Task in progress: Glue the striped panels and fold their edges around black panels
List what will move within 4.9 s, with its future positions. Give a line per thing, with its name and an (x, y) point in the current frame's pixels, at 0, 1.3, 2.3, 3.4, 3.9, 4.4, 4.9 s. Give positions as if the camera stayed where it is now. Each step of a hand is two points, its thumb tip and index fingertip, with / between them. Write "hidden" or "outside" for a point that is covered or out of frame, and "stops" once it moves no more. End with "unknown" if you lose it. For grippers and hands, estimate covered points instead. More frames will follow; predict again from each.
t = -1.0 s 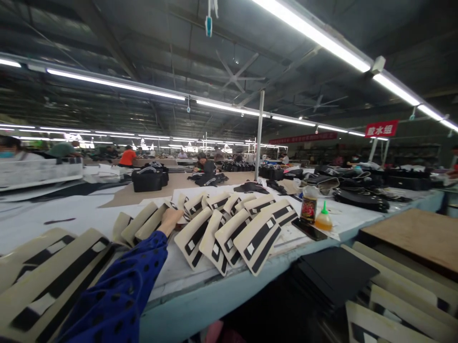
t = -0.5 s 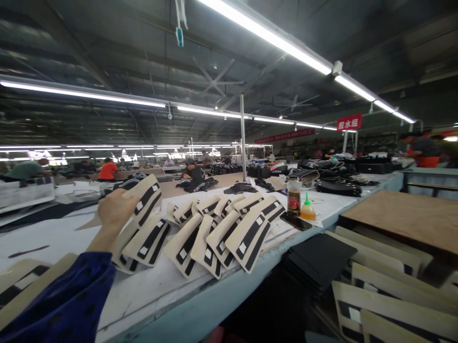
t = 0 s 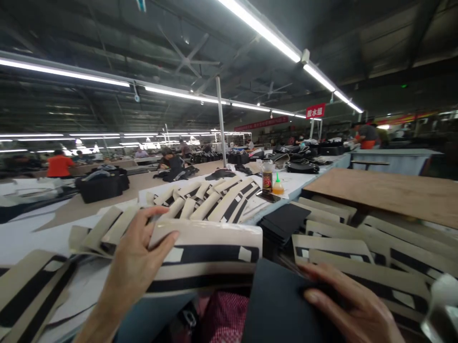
beige panel with black stripes: (200, 257) (214, 308) (238, 284) (228, 292) (235, 287) stops
black panel: (285, 310) (252, 341) (240, 339) outside (238, 341) (236, 339) (236, 333)
left hand: (179, 226)/(165, 210) (217, 308)/(207, 277) (210, 293)/(213, 315) (202, 290)/(204, 320) (207, 289)/(208, 317) (207, 286)/(206, 317) (205, 293)/(206, 278)
right hand: (301, 291)/(298, 281) (257, 297)/(256, 315) (272, 298)/(270, 313) unknown

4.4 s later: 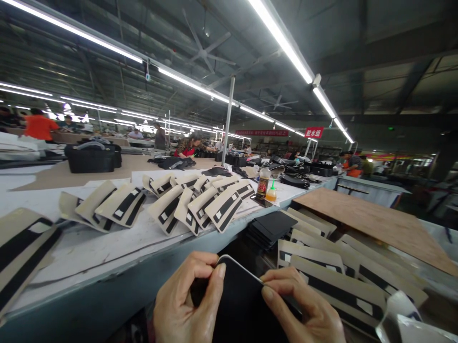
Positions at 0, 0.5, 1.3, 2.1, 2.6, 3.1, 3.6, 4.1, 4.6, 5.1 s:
beige panel with black stripes: (240, 266) (245, 266) (247, 266) (244, 262) (249, 262) (248, 263) (248, 265) (243, 275) (250, 269) (243, 269)
black panel: (240, 307) (243, 300) (244, 299) (242, 291) (249, 301) (247, 303) (247, 307) (242, 313) (249, 308) (243, 304)
left hand: (219, 261)/(216, 285) (216, 266)/(222, 252) (214, 268)/(226, 263) (217, 258)/(218, 264) (234, 258)/(232, 278) (230, 257)/(238, 263) (225, 259)/(236, 261) (217, 257)/(231, 269) (226, 267)/(234, 262) (217, 258)/(228, 264)
right hand: (267, 285)/(264, 299) (272, 277)/(269, 293) (272, 273)/(270, 289) (278, 278)/(277, 294) (277, 288)/(274, 296) (272, 281)/(271, 296) (271, 289)/(270, 299) (267, 288)/(268, 305) (269, 283)/(269, 301) (265, 280)/(264, 294)

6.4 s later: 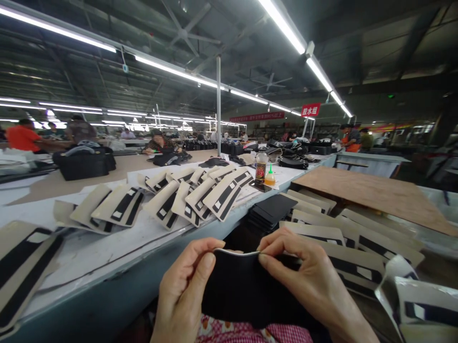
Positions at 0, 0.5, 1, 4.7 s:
beige panel with black stripes: (238, 252) (247, 251) (244, 254) (260, 280)
black panel: (242, 291) (248, 284) (249, 288) (269, 314)
left hand: (210, 252)/(216, 243) (221, 259)/(239, 252) (236, 253)/(246, 265) unknown
right hand: (263, 253)/(265, 270) (265, 250)/(266, 266) (251, 257)/(248, 260) (277, 267)/(286, 277)

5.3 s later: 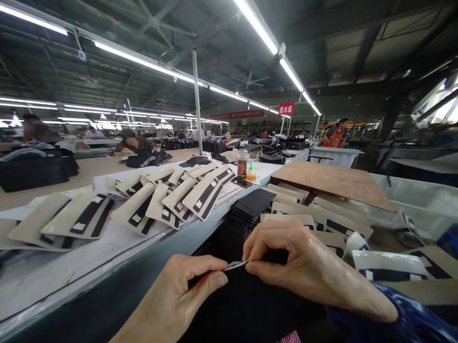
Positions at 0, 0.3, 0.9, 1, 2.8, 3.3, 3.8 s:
beige panel with black stripes: (235, 267) (236, 263) (229, 271) (229, 270) (231, 247) (229, 247) (232, 241)
black panel: (247, 308) (257, 304) (240, 307) (241, 307) (240, 285) (242, 281) (245, 284)
left hand: (227, 270)/(230, 288) (236, 267)/(233, 286) (190, 294)/(210, 280) (193, 295)/(212, 280) unknown
right hand: (247, 262)/(257, 276) (237, 265)/(247, 271) (249, 264)/(259, 276) (248, 263)/(258, 276) (251, 238)/(260, 244) (245, 242)/(255, 239) (244, 240)/(257, 246)

